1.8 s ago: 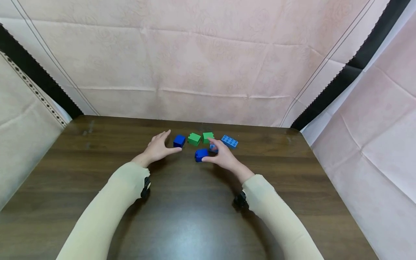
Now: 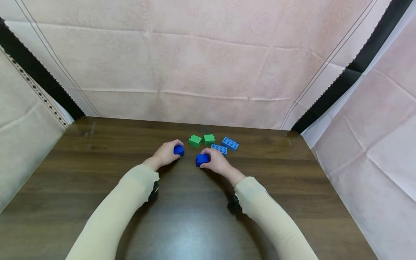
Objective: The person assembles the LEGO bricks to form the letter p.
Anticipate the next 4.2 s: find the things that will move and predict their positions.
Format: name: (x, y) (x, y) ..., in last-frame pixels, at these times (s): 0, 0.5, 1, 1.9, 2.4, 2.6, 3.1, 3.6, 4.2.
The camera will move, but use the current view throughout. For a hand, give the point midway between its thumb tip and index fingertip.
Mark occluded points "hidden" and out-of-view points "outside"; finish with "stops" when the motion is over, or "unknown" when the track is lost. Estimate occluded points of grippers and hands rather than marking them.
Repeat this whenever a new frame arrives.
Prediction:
dark blue square brick: (179, 150) (177, 150) (177, 153) (189, 162) (193, 165) (195, 165) (197, 168) stops
dark blue square brick: (203, 159) (205, 160) (209, 159) (215, 162) (216, 161) (216, 161) (215, 160) (216, 157) (212, 155)
left hand: (180, 150) (178, 151) (177, 153) (189, 163) (192, 165) (194, 167) (196, 169) stops
right hand: (199, 160) (200, 160) (207, 161) (213, 163) (215, 162) (216, 162) (215, 160) (215, 157) (210, 154)

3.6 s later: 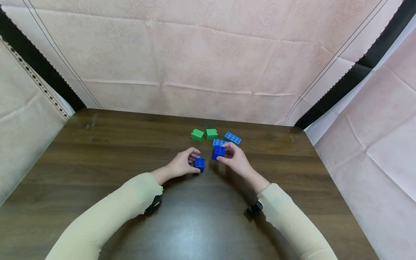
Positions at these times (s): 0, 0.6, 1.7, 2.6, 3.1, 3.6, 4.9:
dark blue square brick: (218, 152) (215, 151) (205, 156) (202, 157) stops
right hand: (218, 152) (213, 149) (202, 156) stops

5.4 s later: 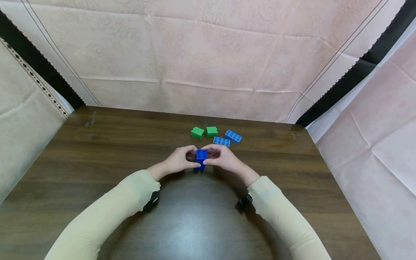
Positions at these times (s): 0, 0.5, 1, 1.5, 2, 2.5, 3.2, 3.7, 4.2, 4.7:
right hand: (201, 155) (212, 148) (223, 140) (223, 142) (219, 143) (219, 145) (220, 144) (219, 143) (217, 142) (215, 143)

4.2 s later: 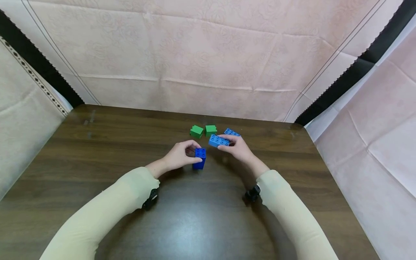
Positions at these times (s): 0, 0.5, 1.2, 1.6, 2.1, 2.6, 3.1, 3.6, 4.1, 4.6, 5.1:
light blue long brick: (219, 142) (217, 142) (208, 147) (207, 148) stops
right hand: (217, 141) (214, 141) (205, 147) (204, 148) (203, 151) (205, 151) (204, 151) (200, 148) (198, 150) (203, 151) (204, 152)

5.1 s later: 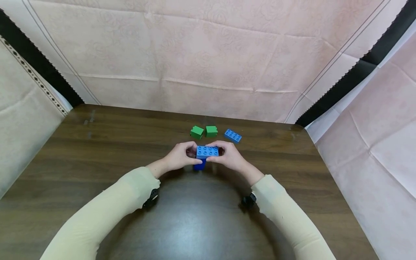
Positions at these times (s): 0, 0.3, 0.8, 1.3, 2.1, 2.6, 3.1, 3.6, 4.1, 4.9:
right hand: (205, 152) (206, 152) (216, 137) (215, 126) (209, 128) (208, 134) (213, 132) (216, 129) (215, 132) (214, 133)

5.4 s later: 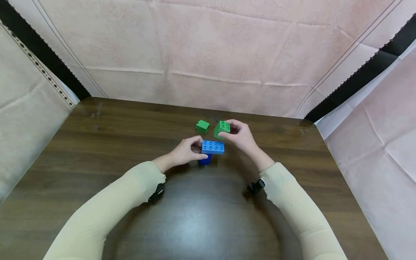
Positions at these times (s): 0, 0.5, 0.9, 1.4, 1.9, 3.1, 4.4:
green square brick: (222, 129) (217, 131) (213, 135) (211, 138) stops
right hand: (218, 129) (213, 132) (209, 135) (207, 138) stops

